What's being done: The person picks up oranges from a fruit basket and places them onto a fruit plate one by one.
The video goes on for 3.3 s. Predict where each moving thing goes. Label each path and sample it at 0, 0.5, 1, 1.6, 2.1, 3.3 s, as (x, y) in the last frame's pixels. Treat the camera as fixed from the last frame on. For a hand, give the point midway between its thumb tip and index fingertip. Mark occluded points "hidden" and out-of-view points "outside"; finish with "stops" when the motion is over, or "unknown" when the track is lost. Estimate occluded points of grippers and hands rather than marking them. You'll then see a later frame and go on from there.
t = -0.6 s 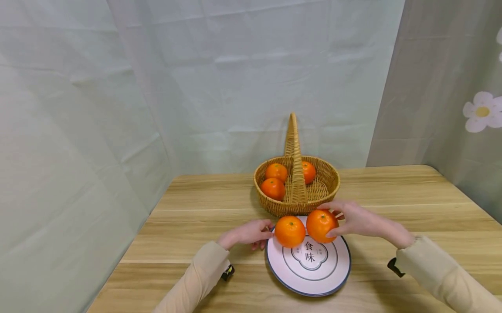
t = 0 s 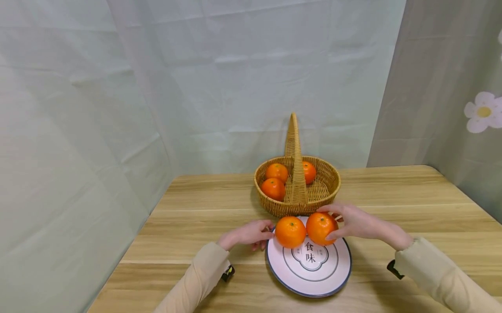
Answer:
right hand: (314, 227) (314, 229) (313, 230) (314, 228) (313, 217) (312, 189)

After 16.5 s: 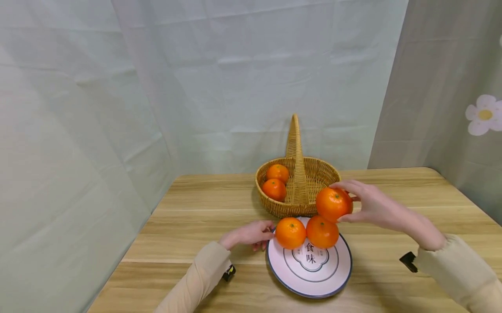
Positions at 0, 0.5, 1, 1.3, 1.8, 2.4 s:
orange: hidden (335, 222) (335, 232) (335, 239) (334, 251) (333, 259)

